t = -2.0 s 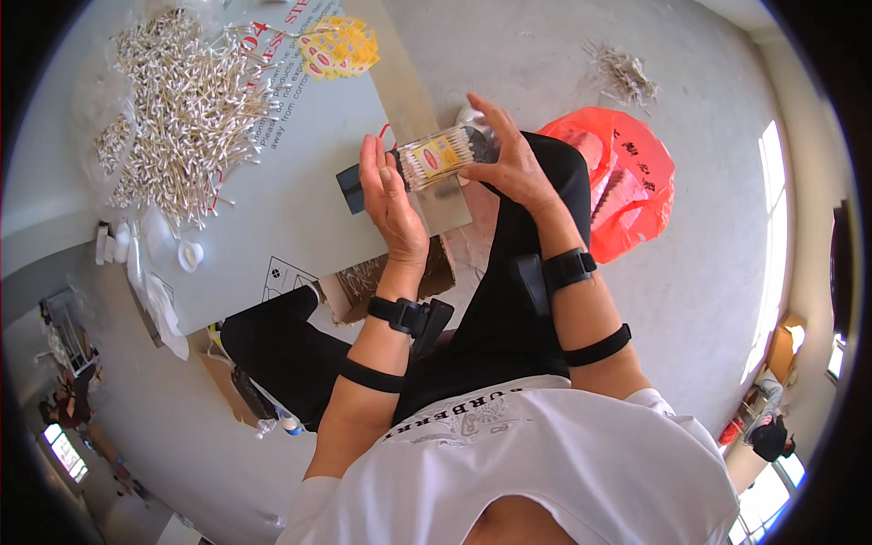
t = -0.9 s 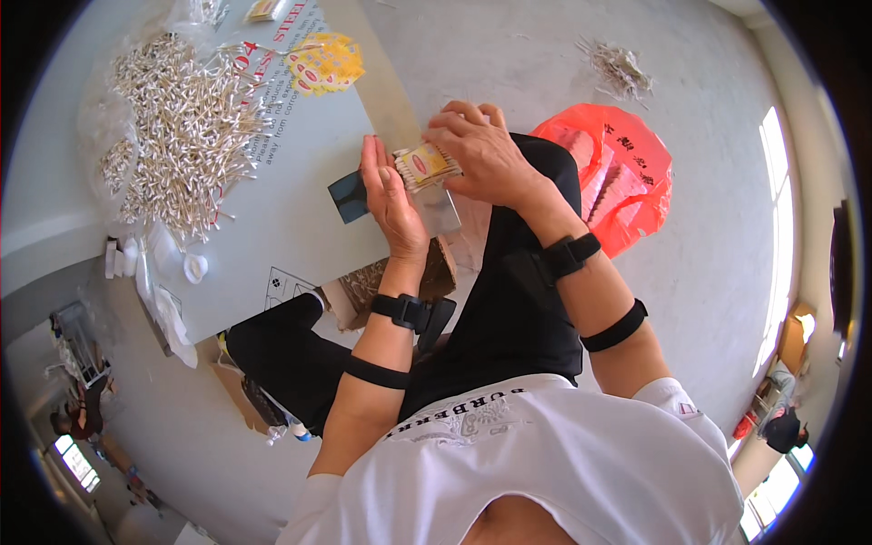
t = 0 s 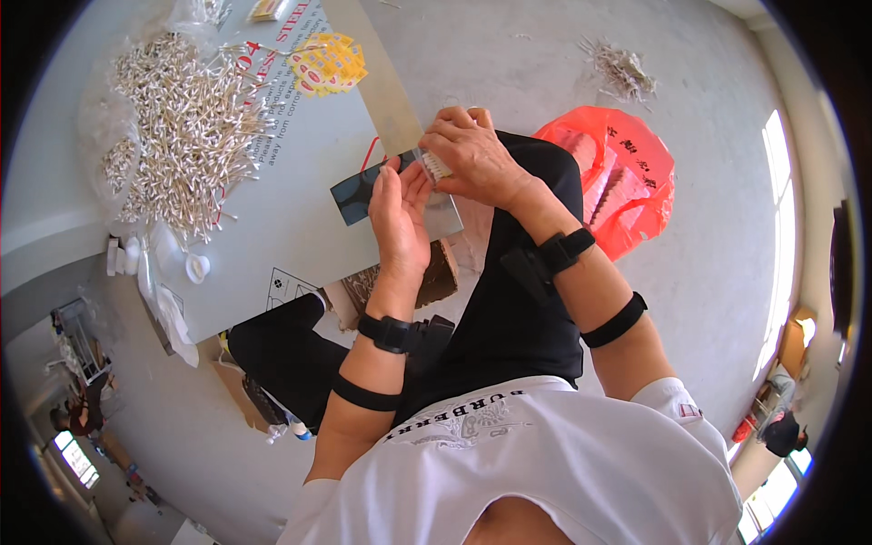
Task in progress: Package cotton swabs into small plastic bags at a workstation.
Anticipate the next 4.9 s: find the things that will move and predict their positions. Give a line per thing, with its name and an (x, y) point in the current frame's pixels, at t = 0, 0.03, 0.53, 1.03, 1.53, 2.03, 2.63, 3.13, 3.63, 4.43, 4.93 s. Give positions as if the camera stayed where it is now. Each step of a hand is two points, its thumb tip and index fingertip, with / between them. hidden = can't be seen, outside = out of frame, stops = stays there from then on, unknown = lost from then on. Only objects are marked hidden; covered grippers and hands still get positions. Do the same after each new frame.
small clear bag of cotton swabs with yellow label: (437, 163) (438, 164) (436, 165) (463, 146) (450, 150) (456, 154) (457, 150) (457, 151) (468, 155) (514, 134) (469, 183)
left hand: (381, 168)/(398, 157) (381, 162)/(401, 154) (407, 153)/(409, 145) (467, 201)/(442, 146) (446, 197)/(417, 146) (431, 196)/(411, 154) (420, 158)/(412, 146) (420, 173)/(417, 158) (465, 206)/(449, 168) (457, 202)/(449, 180) (426, 208)/(434, 164)
right hand: (439, 179)/(426, 145) (439, 179)/(426, 145) (443, 178)/(425, 135) (498, 134)/(468, 129) (450, 131)/(459, 126) (474, 128)/(468, 131) (486, 117)/(474, 115) (471, 117)/(468, 132) (479, 127)/(462, 136) (524, 103)/(520, 116) (449, 150)/(444, 172)

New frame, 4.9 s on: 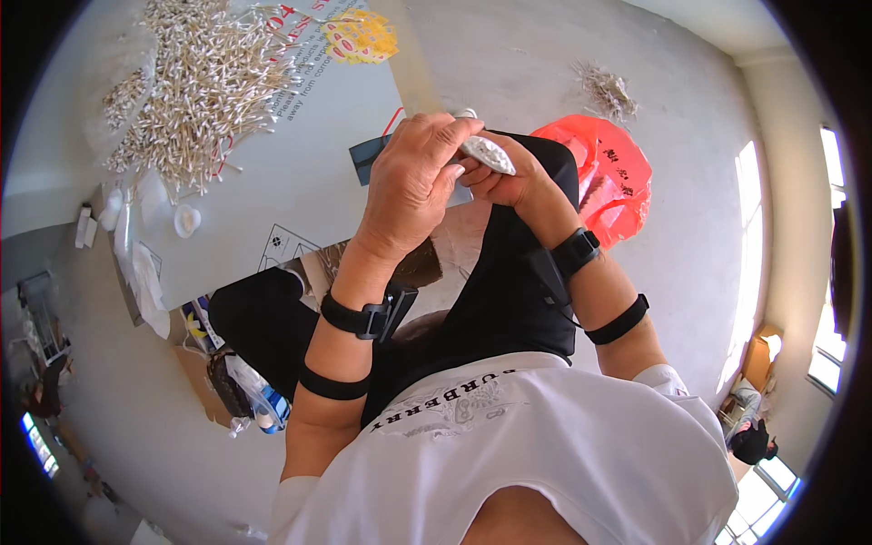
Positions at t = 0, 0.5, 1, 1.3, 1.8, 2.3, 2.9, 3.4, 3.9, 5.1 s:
small clear bag of cotton swabs with yellow label: (486, 154) (393, 186) (372, 183) (364, 186) (363, 180) (368, 182) (362, 177) (359, 181) (367, 179) (368, 181)
left hand: (453, 167)/(473, 122) (374, 191)/(372, 186) (364, 189)/(360, 183) (355, 185)/(353, 184) (354, 185)/(349, 177) (353, 184)/(349, 183) (343, 179)/(338, 179) (342, 176)/(337, 175) (342, 179)/(337, 179) (363, 186)/(357, 185)
right hand: (463, 129)/(458, 148) (379, 165)/(381, 189) (385, 183)/(374, 170) (376, 179)/(376, 177) (382, 180)/(382, 171) (378, 186)/(381, 174) (375, 175)/(377, 164) (361, 176)/(360, 170) (383, 161)/(388, 157) (376, 181)/(386, 174)

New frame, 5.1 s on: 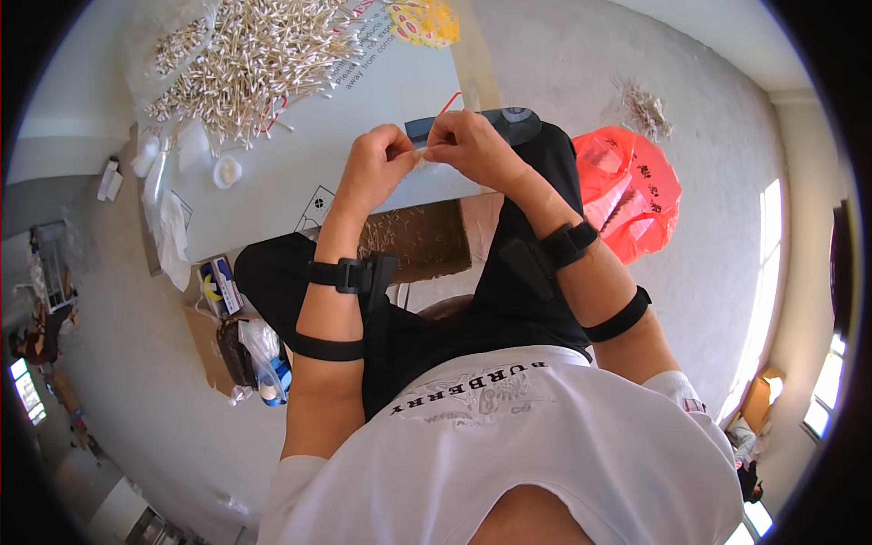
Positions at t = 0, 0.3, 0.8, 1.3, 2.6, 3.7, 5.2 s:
small clear bag of cotton swabs with yellow label: (421, 155) (425, 162) (423, 161) (433, 157) (416, 169) (424, 173) (423, 174)
left hand: (416, 159)/(410, 158) (405, 165)/(403, 162) (395, 164)/(395, 164) (425, 158)/(422, 154) (418, 183)/(414, 152) (375, 181)/(368, 181) (460, 194)/(444, 151)
right hand: (429, 157)/(440, 152) (441, 157)/(443, 154) (449, 151)/(449, 148) (440, 155)/(446, 150) (442, 163)/(446, 160) (448, 175)/(451, 171) (430, 198)/(430, 175)

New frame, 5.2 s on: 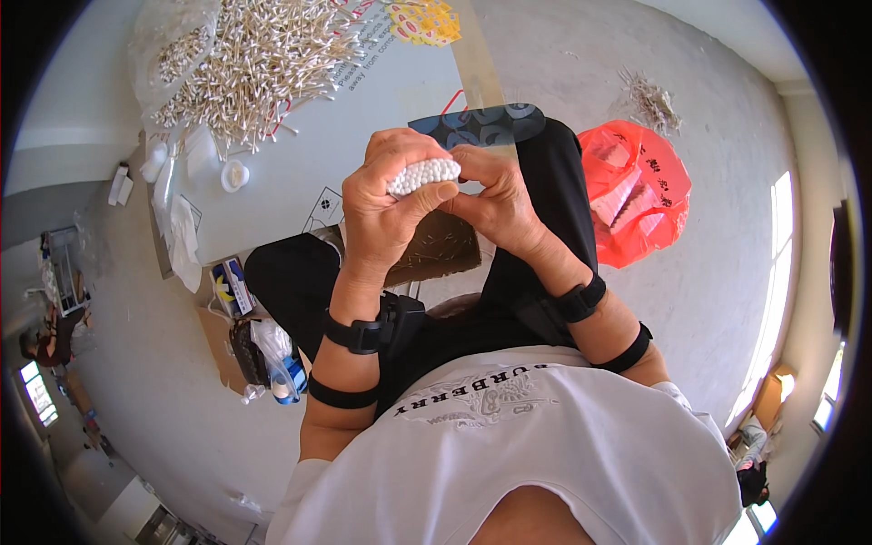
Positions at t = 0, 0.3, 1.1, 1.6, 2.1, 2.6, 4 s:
small clear bag of cotton swabs with yellow label: (424, 174) (442, 160) (431, 174) (430, 171) (421, 170) (424, 166) outside
left hand: (461, 193)/(443, 151) (405, 194)/(431, 152) (430, 178)/(421, 165) (426, 178)/(419, 163) (420, 169)/(422, 156) (413, 159)/(421, 154) (197, 177)/(191, 182)
right hand: (432, 198)/(432, 174) (445, 158)/(441, 164) (441, 179)/(434, 164) (437, 179)/(434, 165) (436, 166)/(430, 163) (425, 166)/(424, 159) (403, 114)/(402, 114)

